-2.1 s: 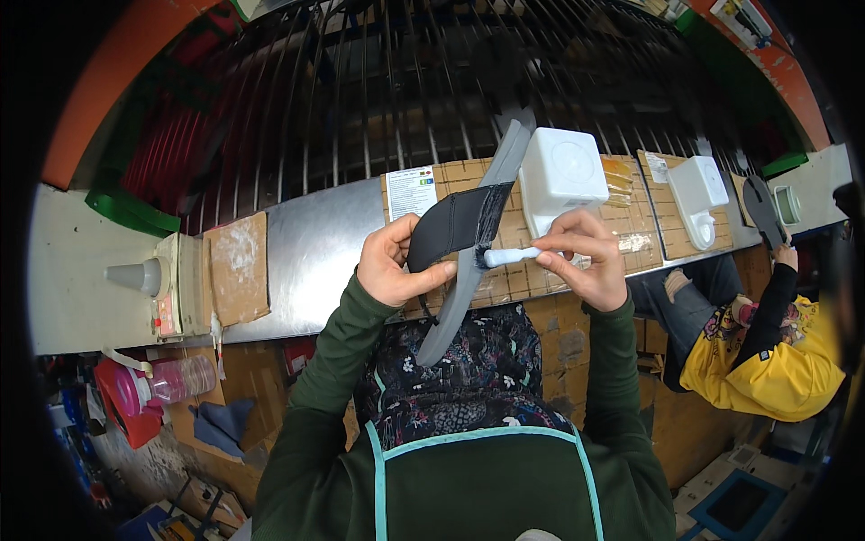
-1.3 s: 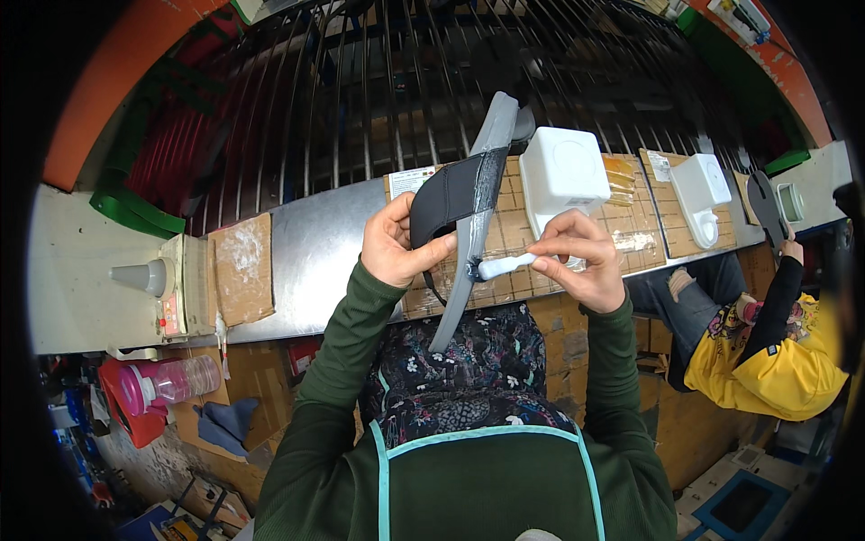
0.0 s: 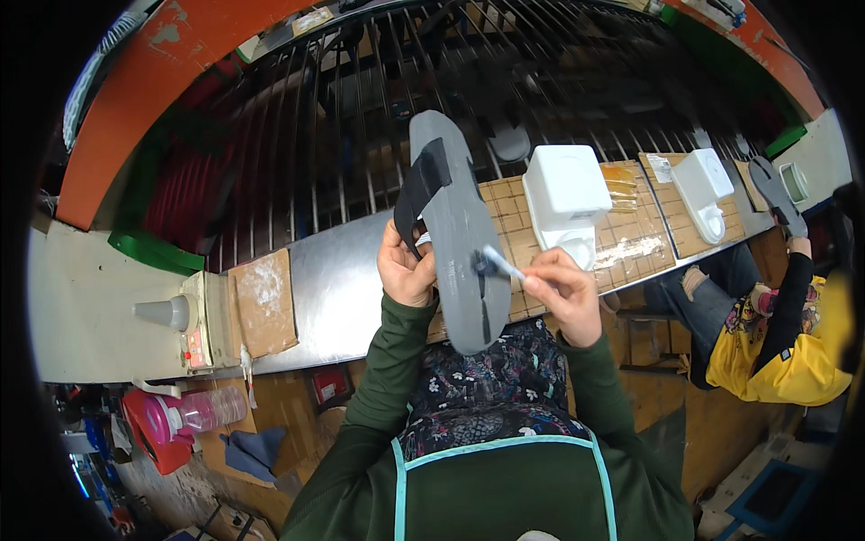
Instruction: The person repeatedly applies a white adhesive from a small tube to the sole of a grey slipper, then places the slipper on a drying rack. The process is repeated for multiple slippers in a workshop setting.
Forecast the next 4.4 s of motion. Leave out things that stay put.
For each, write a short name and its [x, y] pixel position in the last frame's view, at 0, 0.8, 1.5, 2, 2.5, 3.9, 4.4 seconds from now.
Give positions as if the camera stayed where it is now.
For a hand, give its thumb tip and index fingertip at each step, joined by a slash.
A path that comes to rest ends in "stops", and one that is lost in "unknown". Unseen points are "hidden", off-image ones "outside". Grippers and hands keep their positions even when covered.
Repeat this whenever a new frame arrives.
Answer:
grey slipper with black strap: [456, 233] [442, 217] [442, 213] [435, 205] [427, 185] [480, 193] [483, 189]
white glue brush: [511, 269] [517, 245] [515, 260] [513, 270] [512, 264] [534, 195] [540, 190]
left hand: [440, 246]/[418, 214] [455, 262]/[422, 239] [449, 257]/[418, 233] [440, 240]/[411, 216] [435, 214]/[406, 188] [459, 171]/[454, 184] [465, 170]/[460, 188]
right hand: [526, 285]/[519, 273] [528, 257]/[533, 240] unknown

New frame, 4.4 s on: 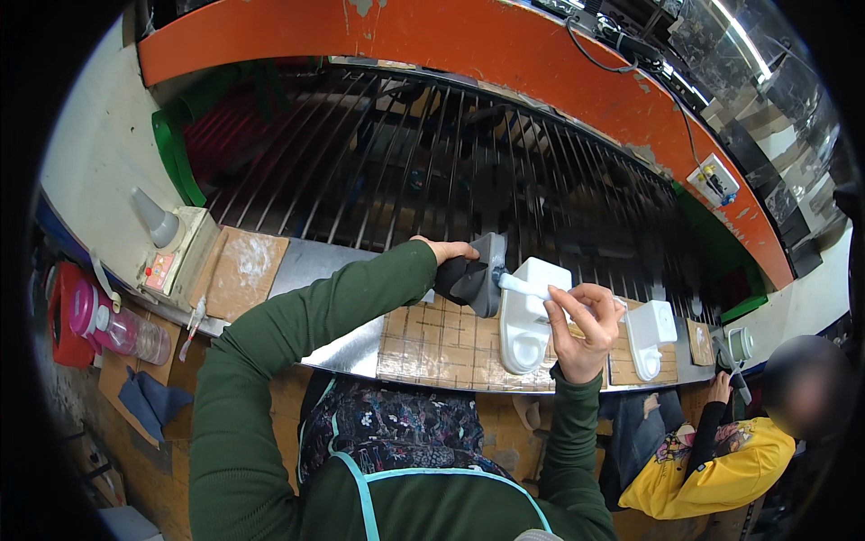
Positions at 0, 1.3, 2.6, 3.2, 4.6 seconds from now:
grey slipper with black strap: [477, 276] [437, 276] [440, 319] [438, 323] [440, 313]
white glue brush: [530, 288] [481, 312] [492, 311] [486, 322] [468, 347]
left hand: [472, 255]/[458, 267] [410, 273]/[417, 246] [420, 357]/[412, 326] [419, 356]/[412, 326] [419, 343]/[418, 308]
right hand: [545, 305]/[554, 290] [486, 336]/[495, 322] [503, 326]/[512, 314] [496, 338]/[504, 324] [484, 360]/[492, 345]

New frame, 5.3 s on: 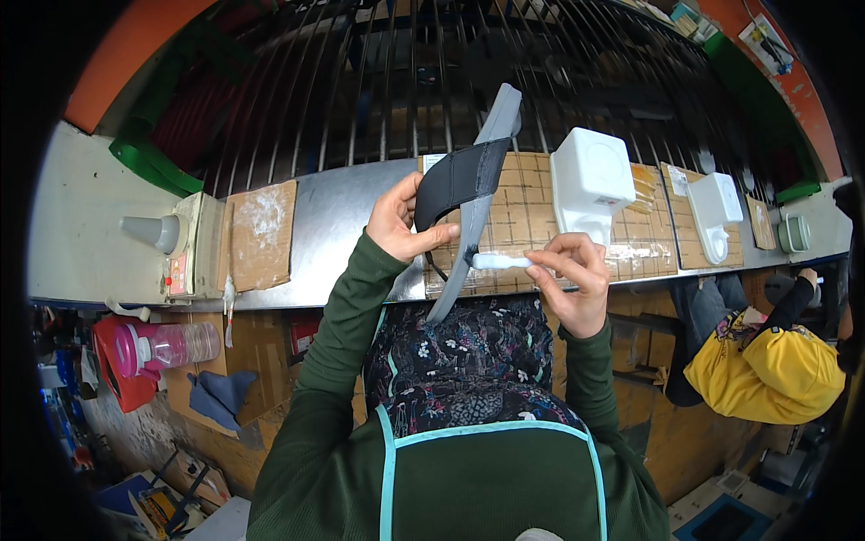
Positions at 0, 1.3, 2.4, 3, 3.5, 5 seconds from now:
grey slipper with black strap: [472, 196] [333, 116] [298, 94] stops
grey slipper with black strap: [491, 74] [491, 74] [491, 74] [491, 74] [488, 69] [408, 242]
white glue brush: [511, 262] [678, 255] [667, 254] [666, 244] [666, 245] [608, 247]
left hand: [458, 233]/[446, 191] [316, 120]/[331, 111] [441, 108]/[401, 110] [512, 123]/[469, 110] [503, 115]/[465, 87] [324, 274]/[374, 231]
right hand: [530, 270]/[532, 253] [682, 263]/[685, 248] [670, 259]/[670, 245] [668, 248]/[668, 235] [668, 248]/[667, 236] [614, 259]/[617, 255]

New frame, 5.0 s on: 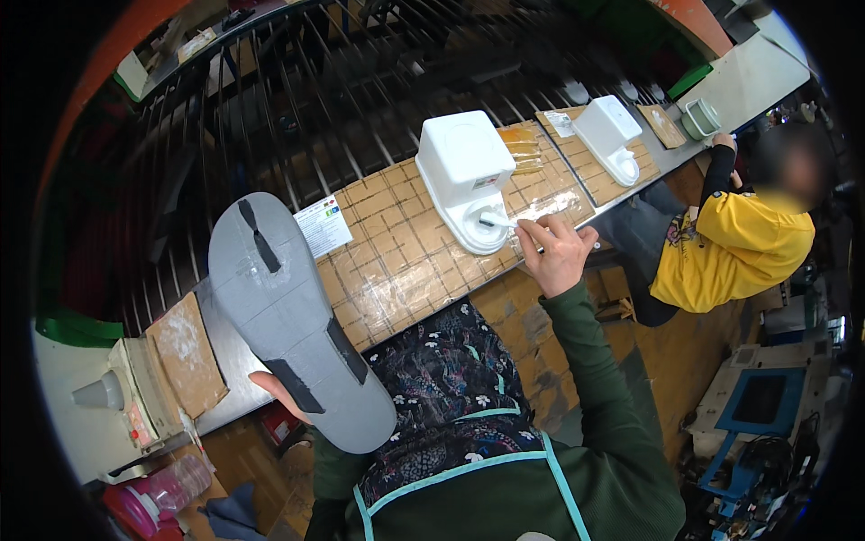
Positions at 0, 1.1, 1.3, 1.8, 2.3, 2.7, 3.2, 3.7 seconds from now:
grey slipper with black strap: [297, 322] [410, 291] [396, 286] [379, 299] [392, 319] [402, 321] [402, 328] [385, 333]
white glue brush: [511, 223] [504, 227] [468, 255] [419, 246] [431, 201] [451, 199] [462, 214] [459, 216]
left hand: [249, 377]/[273, 316] [330, 323]/[371, 272] [352, 335]/[374, 256] [375, 361]/[390, 279] [386, 365]/[393, 308] [390, 382]/[408, 331] [393, 377]/[410, 310] [383, 361]/[405, 296]
right hand: [522, 232]/[523, 227] [516, 234]/[516, 228] [483, 265]/[485, 244] [433, 260]/[428, 238] [449, 214]/[444, 192] [467, 210]/[463, 189] [477, 220]/[472, 201] [474, 227]/[472, 203]

